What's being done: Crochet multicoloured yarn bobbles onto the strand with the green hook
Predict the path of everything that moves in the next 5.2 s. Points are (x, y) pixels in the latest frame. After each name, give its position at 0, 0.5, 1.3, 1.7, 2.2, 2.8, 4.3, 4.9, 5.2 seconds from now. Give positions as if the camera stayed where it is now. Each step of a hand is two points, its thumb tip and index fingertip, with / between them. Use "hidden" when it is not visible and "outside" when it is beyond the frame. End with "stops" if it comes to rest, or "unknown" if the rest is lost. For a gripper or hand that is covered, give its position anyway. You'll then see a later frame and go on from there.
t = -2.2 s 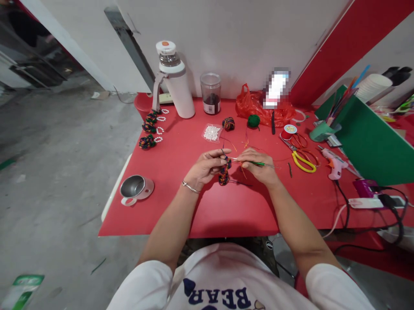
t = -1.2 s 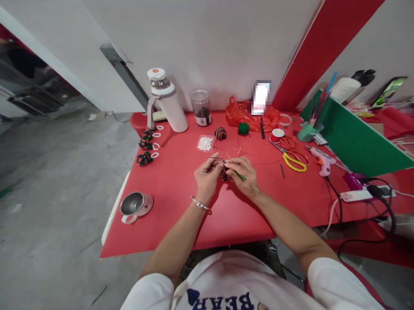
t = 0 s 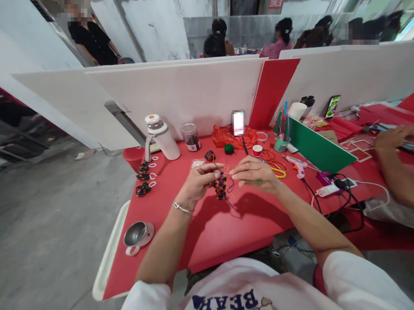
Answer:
green-handled crochet hook: (255, 181) (253, 185) (257, 174) (258, 174) (255, 194) (254, 188) (264, 189) (265, 190) (253, 197)
multicoloured crocheted bobble strand: (221, 186) (234, 190) (234, 193) (231, 190) (238, 202) (233, 201) (231, 196) (229, 198) (235, 197)
left hand: (223, 176)/(223, 166) (231, 176)/(228, 163) (235, 187)/(233, 173) (231, 181)/(228, 174) (230, 183)/(229, 175) (236, 182)/(231, 171) (231, 191)/(231, 179) (231, 190)/(231, 179) (237, 185)/(232, 171)
right hand: (238, 186)/(231, 180) (239, 185)/(232, 179) (249, 177)/(238, 179) (242, 182)/(236, 182) (237, 196)/(232, 191) (240, 187)/(235, 182) (246, 194)/(241, 191) (248, 194)/(242, 191) (238, 192)/(234, 187)

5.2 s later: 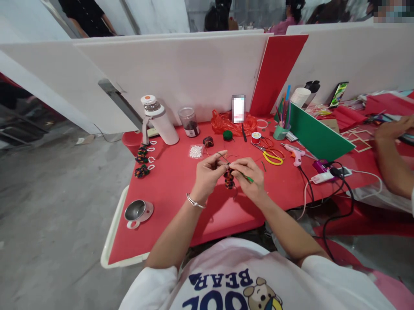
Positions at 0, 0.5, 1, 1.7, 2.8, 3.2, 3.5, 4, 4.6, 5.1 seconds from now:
green-handled crochet hook: (246, 177) (253, 174) (257, 171) (249, 173) (255, 172) (249, 177) (253, 163) (251, 167) (253, 176) (249, 178)
multicoloured crocheted bobble strand: (229, 177) (225, 182) (221, 184) (228, 177) (224, 183) (232, 178) (225, 179) (226, 175) (223, 180) (231, 186)
left hand: (231, 166)/(228, 153) (226, 169)/(225, 156) (224, 175)/(227, 161) (230, 167)/(226, 151) (228, 172)/(229, 159) (234, 168)/(230, 155) (231, 176)/(231, 163) (224, 171)/(227, 164) (228, 173)/(228, 165) (232, 171)/(230, 161)
right hand: (232, 172)/(228, 167) (236, 178)/(232, 170) (240, 178)/(234, 173) (239, 167)/(232, 165) (243, 174)/(236, 171) (237, 172)/(232, 166) (244, 168)/(237, 169) (236, 173)/(231, 174) (237, 181)/(232, 177) (239, 172)/(233, 171)

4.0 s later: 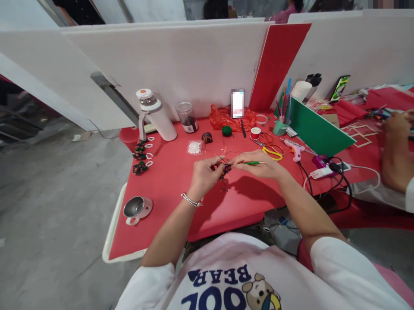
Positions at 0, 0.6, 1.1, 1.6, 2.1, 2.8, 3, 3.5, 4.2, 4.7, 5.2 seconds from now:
green-handled crochet hook: (251, 163) (253, 172) (249, 174) (252, 175) (256, 176) (244, 181) (252, 177) (257, 176) (245, 181) (258, 166) (252, 180)
multicoloured crocheted bobble strand: (225, 171) (223, 177) (230, 182) (223, 180) (220, 179) (228, 170) (226, 178) (222, 177) (230, 172) (228, 174) (229, 184)
left hand: (224, 167)/(226, 159) (228, 169)/(227, 161) (231, 167)/(230, 156) (228, 169)/(227, 160) (224, 173)/(226, 165) (234, 166)/(231, 158) (230, 171)/(230, 162) (225, 173)/(228, 165) (236, 169)/(235, 161) (229, 171)/(231, 165) (229, 171)/(230, 164)
right hand: (236, 168)/(231, 170) (236, 177)/(231, 173) (238, 168)/(232, 167) (238, 176)/(233, 169) (241, 183)/(234, 175) (232, 176)/(229, 167) (237, 178)/(231, 170) (242, 182)/(236, 176) (235, 175)/(232, 168) (243, 171)/(238, 171) (236, 182)/(231, 177)

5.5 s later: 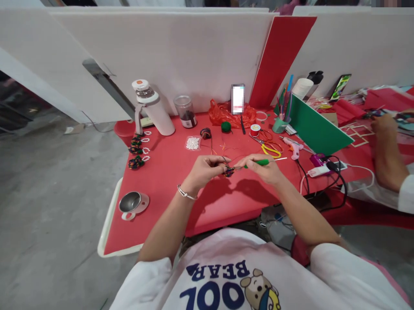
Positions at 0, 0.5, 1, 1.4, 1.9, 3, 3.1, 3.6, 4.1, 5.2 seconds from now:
green-handled crochet hook: (259, 163) (244, 177) (258, 173) (258, 166) (253, 172) (244, 179) (244, 180) (253, 175) (259, 161) (259, 165)
right hand: (245, 164)/(238, 168) (233, 174)/(229, 167) (241, 179)/(235, 172) (245, 168)/(237, 166) (236, 175)/(231, 167) (234, 174)/(229, 168) (233, 173)/(229, 167) (241, 172)/(236, 166) (244, 166)/(239, 167) (242, 166)/(238, 170)

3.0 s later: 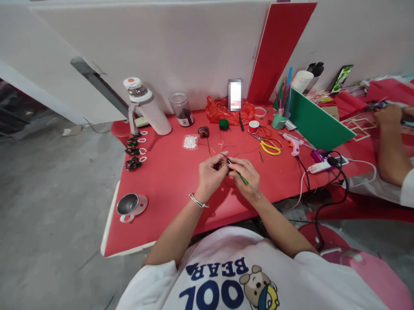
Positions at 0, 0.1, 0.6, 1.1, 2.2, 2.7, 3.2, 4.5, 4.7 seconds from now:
green-handled crochet hook: (243, 178) (242, 179) (251, 175) (257, 160) (257, 164) (249, 173) (254, 175) (255, 173) (260, 171)
multicoloured crocheted bobble strand: (226, 166) (226, 167) (230, 171) (227, 174) (229, 173) (229, 167) (226, 174) (230, 179) (227, 176)
left hand: (229, 165)/(229, 154) (228, 165)/(229, 153) (231, 166)/(231, 158) (228, 169)/(230, 165) (229, 172)/(230, 166) (232, 165)/(230, 153) (230, 168)/(230, 156) (233, 170)/(234, 157) (229, 173)/(233, 160)
right hand: (232, 174)/(227, 167) (231, 173)/(227, 167) (239, 171)/(234, 166) (241, 165)/(237, 167) (240, 166)/(236, 169) (236, 170)/(231, 165) (240, 175)/(234, 168) (240, 174)/(236, 166) (245, 178)/(239, 170)

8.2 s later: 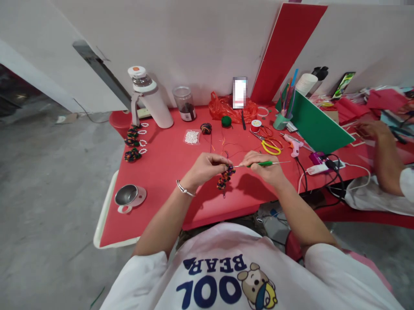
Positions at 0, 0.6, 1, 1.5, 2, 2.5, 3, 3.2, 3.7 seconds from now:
green-handled crochet hook: (263, 164) (246, 176) (253, 170) (253, 168) (249, 164) (243, 176) (256, 170) (259, 170) (263, 169)
multicoloured crocheted bobble strand: (225, 177) (231, 171) (229, 169) (226, 167) (229, 168) (229, 165) (226, 176) (228, 175) (225, 178)
left hand: (229, 169)/(232, 165) (236, 165)/(235, 157) (234, 166)/(233, 157) (231, 162)/(228, 152) (231, 158)/(230, 158) (233, 160)/(229, 151) (233, 168)/(233, 161) (232, 171)/(232, 163) (226, 173)/(229, 170)
right hand: (248, 168)/(242, 166) (234, 170)/(232, 163) (239, 169)/(236, 162) (242, 164)/(237, 160) (249, 158)/(240, 158) (232, 170)/(230, 164) (241, 172)/(237, 165) (242, 174)/(239, 167) (247, 177)/(242, 171)

